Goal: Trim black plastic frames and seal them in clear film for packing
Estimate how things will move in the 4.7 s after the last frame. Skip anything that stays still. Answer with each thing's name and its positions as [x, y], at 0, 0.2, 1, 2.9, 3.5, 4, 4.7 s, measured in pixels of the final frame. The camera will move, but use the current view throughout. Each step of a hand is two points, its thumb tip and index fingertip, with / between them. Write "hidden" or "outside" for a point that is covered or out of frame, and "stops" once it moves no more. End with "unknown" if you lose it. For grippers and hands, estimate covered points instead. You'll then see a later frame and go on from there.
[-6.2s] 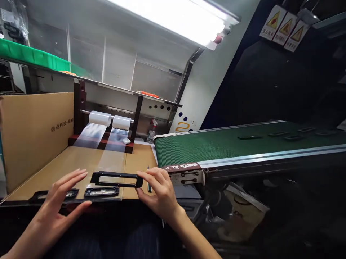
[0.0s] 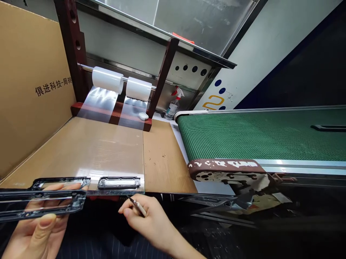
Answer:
short black plastic frame: hidden [41, 206] [44, 215] [49, 211] [46, 201] [51, 200] [53, 201]
white utility knife: [138, 206] [127, 207] [112, 221] [133, 218] [136, 215] [141, 218] [140, 220]
right hand: [119, 212]/[121, 215] [120, 216]/[117, 204] [115, 228]/[109, 206] [120, 219]/[108, 220] [120, 217]/[115, 214] [120, 229]/[124, 225] [111, 243]/[123, 224]

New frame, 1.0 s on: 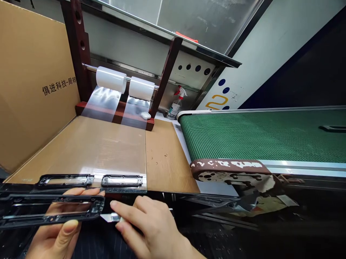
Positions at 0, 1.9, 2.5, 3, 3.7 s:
short black plastic frame: [51, 209] [56, 205] [53, 196] [57, 196] [59, 196]
white utility knife: [116, 217] [136, 215] [139, 212] [144, 215] [143, 217]
left hand: [74, 208]/[74, 190] [76, 206]/[81, 187] [58, 197]/[70, 182] [54, 195]/[70, 184] [56, 196]/[72, 183]
right hand: [119, 224]/[113, 203] [123, 215]/[112, 216] [124, 214]/[118, 211] [123, 225]/[127, 221] [115, 238]/[126, 221]

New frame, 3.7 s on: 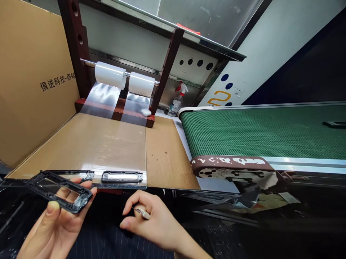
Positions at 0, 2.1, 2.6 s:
short black plastic frame: [58, 191] [131, 158] [125, 159]
white utility knife: [142, 212] [174, 157] [174, 157]
right hand: [114, 232]/[126, 216] [146, 167]/[144, 158] [139, 170]/[137, 161]

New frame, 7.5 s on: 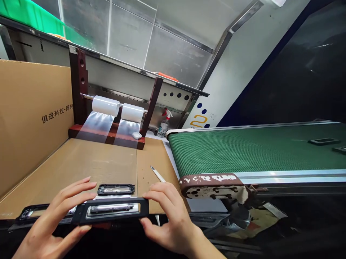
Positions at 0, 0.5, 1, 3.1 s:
long black plastic frame: [111, 209] [71, 236] [62, 211] [70, 202]
white utility knife: [159, 176] [159, 176] [156, 170] [128, 217]
right hand: [145, 217]/[145, 198] [122, 224]/[122, 223] [161, 175]/[158, 171] [128, 234]/[121, 223]

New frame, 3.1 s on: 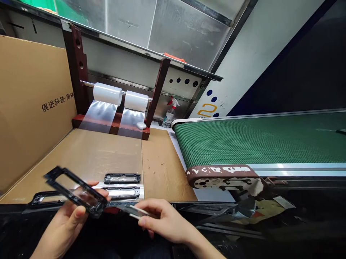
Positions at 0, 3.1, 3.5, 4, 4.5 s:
long black plastic frame: [76, 191] [115, 183] [113, 190] [128, 177] [84, 178]
white utility knife: [135, 212] [171, 165] stops
right hand: [136, 224]/[128, 212] [135, 199]/[139, 180] [133, 199]/[134, 188] [143, 190]/[144, 179] [102, 185]/[103, 172]

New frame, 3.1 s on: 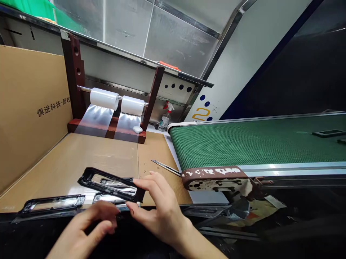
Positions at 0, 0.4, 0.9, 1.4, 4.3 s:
long black plastic frame: [111, 185] [109, 192] [124, 179] [79, 181] [65, 183]
white utility knife: [167, 168] [167, 168] [167, 168] [167, 168] [154, 168]
right hand: [130, 201]/[134, 182] [128, 201]/[129, 190] [139, 192]/[140, 181] [98, 188]/[99, 175] [152, 168]/[151, 168]

